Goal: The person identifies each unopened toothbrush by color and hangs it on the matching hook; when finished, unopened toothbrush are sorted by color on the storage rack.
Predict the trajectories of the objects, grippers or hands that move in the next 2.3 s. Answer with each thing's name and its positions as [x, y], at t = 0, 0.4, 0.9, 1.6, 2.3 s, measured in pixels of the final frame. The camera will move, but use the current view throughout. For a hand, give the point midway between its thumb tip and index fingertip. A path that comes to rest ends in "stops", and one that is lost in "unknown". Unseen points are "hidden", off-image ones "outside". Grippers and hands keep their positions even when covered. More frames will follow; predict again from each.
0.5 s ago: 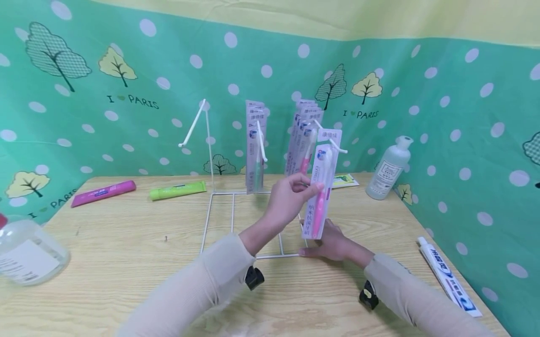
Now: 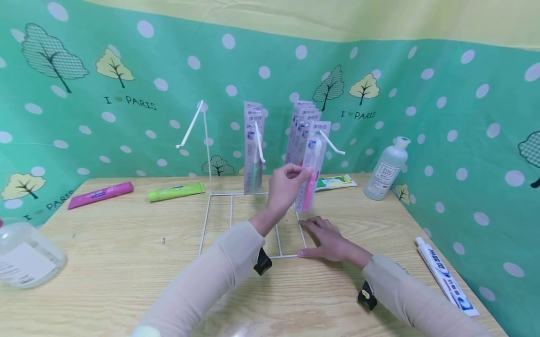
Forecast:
pink toothbrush in package: [311, 167] [309, 160] [307, 156] stops
left hand: [308, 171] [304, 164] [301, 163] [288, 188] unknown

